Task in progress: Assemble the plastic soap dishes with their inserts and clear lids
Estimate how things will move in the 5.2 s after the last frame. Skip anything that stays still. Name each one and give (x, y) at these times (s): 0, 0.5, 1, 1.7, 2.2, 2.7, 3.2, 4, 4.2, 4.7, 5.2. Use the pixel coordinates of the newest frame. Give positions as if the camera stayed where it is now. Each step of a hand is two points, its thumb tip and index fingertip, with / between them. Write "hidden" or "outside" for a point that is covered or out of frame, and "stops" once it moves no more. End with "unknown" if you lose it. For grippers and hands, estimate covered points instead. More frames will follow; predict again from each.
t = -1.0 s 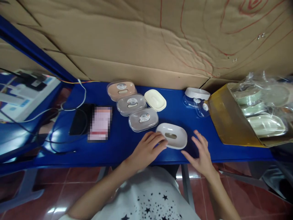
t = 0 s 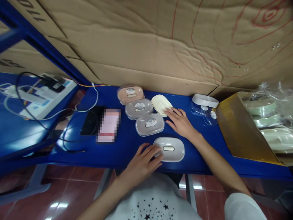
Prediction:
grey slotted soap dish insert: (150, 125) (151, 115) (157, 98) stops
grey slotted soap dish insert: (169, 149) (168, 148) (170, 148) (169, 150) (169, 148) (168, 149) (165, 149) (167, 113) stops
grey slotted soap dish insert: (205, 101) (205, 101) (205, 101) (205, 101) (205, 101) (205, 101) (205, 101) (205, 101) (205, 101) (205, 101) (205, 131)
cream soap dish base: (162, 105) (182, 123) (182, 123) (182, 123) (182, 123) (182, 123) (182, 123) (186, 129) (173, 138) (146, 132) (147, 132)
clear lid with sticker: (211, 116) (211, 116) (212, 131) (171, 149) (170, 146) (168, 147) (166, 147) (168, 111) stops
clear lid with sticker: (199, 108) (199, 108) (199, 108) (199, 108) (199, 108) (199, 108) (199, 108) (199, 108) (199, 108) (180, 138) (176, 154)
clear lid with sticker: (150, 123) (151, 113) (157, 96) stops
left hand: (161, 162)/(164, 157) (162, 140)/(162, 127) (161, 158)/(165, 145) (163, 163)/(165, 149) (161, 160)/(164, 150) (158, 159)/(162, 152) (156, 159)/(159, 152) (161, 122)/(164, 114) (170, 154)/(173, 145) (144, 148)/(148, 141) (167, 165)/(170, 154)
right hand: (168, 121)/(164, 113) (192, 134)/(192, 125) (206, 137)/(213, 132) (175, 165)/(172, 154) (182, 161)/(178, 149) (180, 161)/(175, 151) (175, 161)/(171, 152) (187, 147)/(182, 135) (192, 137)/(191, 123) (190, 137)/(187, 126) (209, 145)/(203, 137)

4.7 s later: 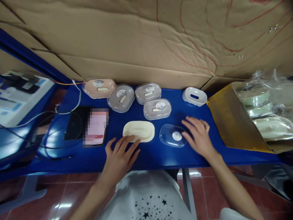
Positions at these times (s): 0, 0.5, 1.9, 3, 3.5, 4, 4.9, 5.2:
grey slotted soap dish insert: (157, 109) (157, 109) (157, 109) (157, 109) (157, 109) (157, 109) (157, 109) (162, 118)
grey slotted soap dish insert: (195, 96) (199, 125) (175, 134) (174, 135) (164, 131) (156, 137) (192, 117) (185, 99)
cream soap dish base: (139, 131) (139, 130) (198, 127) (173, 136) (164, 131) hidden hidden hidden
clear lid with sticker: (158, 108) (158, 108) (158, 108) (158, 108) (158, 108) (158, 108) (158, 108) (160, 117)
clear lid with sticker: (174, 135) (170, 151) (134, 123) (134, 124) (134, 124) (157, 135) (193, 115) (187, 97)
left hand: (137, 147)/(141, 140) (162, 162)/(164, 151) (148, 142)/(150, 135) (165, 143)/(168, 140) (134, 134)/(131, 122) (152, 149)/(155, 139) (148, 131)/(151, 120) (156, 127)/(159, 117)
right hand: (184, 132)/(181, 121) (203, 138)/(198, 131) (203, 141)/(201, 137) (180, 149)/(178, 139) (174, 142)/(168, 133) (169, 145)/(167, 133) (196, 129)/(200, 119) (172, 124)/(171, 108)

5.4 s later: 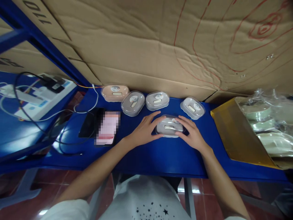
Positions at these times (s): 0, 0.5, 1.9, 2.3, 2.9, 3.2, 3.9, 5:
peach slotted soap dish insert: (115, 94) (115, 94) (105, 90) (123, 98) (135, 98) (131, 98) (132, 100) (137, 96)
grey slotted soap dish insert: (192, 109) (192, 109) (191, 109) (191, 109) (194, 110) (195, 109) (198, 106) (197, 105)
cream soap dish base: hidden hidden hidden (121, 104) hidden hidden hidden (144, 100)
clear lid with sticker: (169, 123) (186, 119) stops
clear lid with sticker: (193, 107) (191, 104) (209, 116) stops
left hand: (162, 134)/(166, 118) (158, 111)/(159, 98) (131, 89)/(133, 83) (130, 94)/(126, 87) (138, 102)/(138, 99) (135, 107)/(137, 103) (134, 108)/(137, 104) (134, 103)/(138, 101)
right hand: (175, 132)/(174, 119) (187, 114)/(190, 104) (190, 115)/(187, 111) (189, 115)/(188, 111) (192, 115)/(191, 112) (201, 111)/(199, 108) (205, 110)/(202, 104) (169, 134)/(166, 126)

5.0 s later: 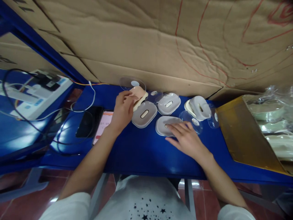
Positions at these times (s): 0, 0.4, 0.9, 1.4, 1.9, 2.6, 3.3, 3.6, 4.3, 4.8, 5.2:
peach slotted soap dish insert: (136, 94) (123, 97) (123, 97) (123, 97) (123, 97) (123, 97) (123, 97) (127, 94) (135, 99) stops
grey slotted soap dish insert: (145, 114) (147, 110) (147, 111) (148, 105) (150, 104) (154, 105) (155, 113) (158, 117) stops
grey slotted soap dish insert: (169, 103) (169, 103) (169, 103) (169, 103) (171, 104) (174, 100) (198, 101) (191, 100) stops
grey slotted soap dish insert: (169, 125) (171, 124) (199, 108) (198, 128) stops
cream soap dish base: (165, 133) (165, 133) (165, 133) (165, 133) (165, 133) (165, 133) (165, 133) (165, 133) (168, 140) (159, 150) (158, 151)
cream soap dish base: (141, 100) (129, 110) stops
clear lid with sticker: (192, 122) (192, 122) (192, 122) (192, 122) (192, 122) (192, 122) (192, 122) (192, 122) (192, 122) (184, 135) (185, 141)
left hand: (132, 101)/(137, 99) (150, 121)/(149, 113) (149, 117)/(150, 115) (149, 113)/(152, 109) (151, 116)/(155, 110) (153, 118)/(160, 108) (146, 114)/(156, 105) (134, 106)/(129, 90) (146, 126)/(154, 118) (154, 160)/(157, 152) (152, 162)/(158, 147)
right hand: (170, 135)/(167, 126) (169, 133)/(166, 125) (189, 117)/(190, 107) (176, 111)/(167, 105) (168, 115)/(165, 109) (175, 101)/(176, 103) (195, 107)/(188, 102) (189, 114)/(182, 109) (180, 157)/(176, 147) (184, 145)/(182, 138) (204, 146)/(201, 137)

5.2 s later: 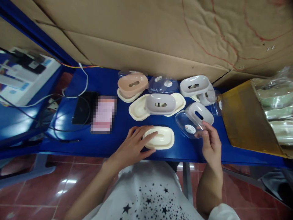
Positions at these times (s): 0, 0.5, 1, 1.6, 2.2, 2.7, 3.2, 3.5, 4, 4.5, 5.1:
grey slotted soap dish insert: (161, 104) (161, 104) (161, 104) (161, 104) (161, 104) (159, 120) (170, 125) (150, 137) (149, 139) (157, 140) (156, 144)
cream soap dish base: (159, 137) (158, 141) (158, 139) (155, 137) (152, 137) (139, 142) (137, 136) (147, 148) (151, 139) (159, 140) hidden
clear lid with sticker: (189, 125) (181, 130) (167, 135) (157, 137) (186, 128) (200, 143) (200, 143) (200, 143) (200, 143) (184, 136) (156, 142)
left hand: (152, 147)/(158, 133) (149, 150)/(157, 135) (151, 149)/(154, 129) (152, 149)/(155, 131) (146, 147)/(151, 135) (128, 155)/(132, 146) (131, 148)/(134, 143) (145, 150)/(144, 133) (144, 151)/(149, 136) (152, 150)/(156, 132) (154, 150)/(156, 128)
right hand: (205, 132)/(203, 123) (183, 142)/(189, 128) (178, 146)/(175, 137) (166, 149)/(160, 138) (187, 139)/(189, 127) (171, 134)/(163, 129) (176, 139)/(173, 134) (164, 149)/(157, 146) (174, 150)/(176, 138) (182, 141)/(183, 131) (163, 154)/(156, 144)

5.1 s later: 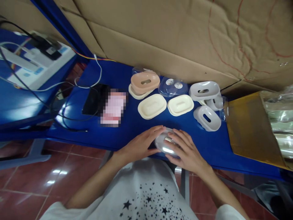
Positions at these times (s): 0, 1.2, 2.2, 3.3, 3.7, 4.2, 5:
grey slotted soap dish insert: (167, 142) (180, 130) (210, 124) stops
grey slotted soap dish insert: (207, 118) (207, 118) (154, 132) (156, 131) (156, 131) (158, 130) (156, 134)
cream soap dish base: (152, 106) (153, 106) (151, 143) (156, 131) (156, 131) (158, 130) hidden
clear lid with sticker: (167, 140) (181, 128) (212, 123) stops
clear lid with sticker: (168, 86) (168, 86) (168, 86) (170, 85) (171, 87) (160, 126) (158, 131)
left hand: (160, 149)/(165, 127) (151, 123)/(153, 113) (141, 140)/(145, 119) (175, 101)/(173, 88) (173, 95)/(177, 85) (146, 139)/(159, 133) (150, 144)/(159, 135)
right hand: (168, 153)/(163, 142) (178, 141)/(176, 130) (162, 148)/(156, 143) (181, 133)/(180, 125) (187, 148)/(184, 140) (167, 143)/(169, 128) (168, 144)/(163, 138)

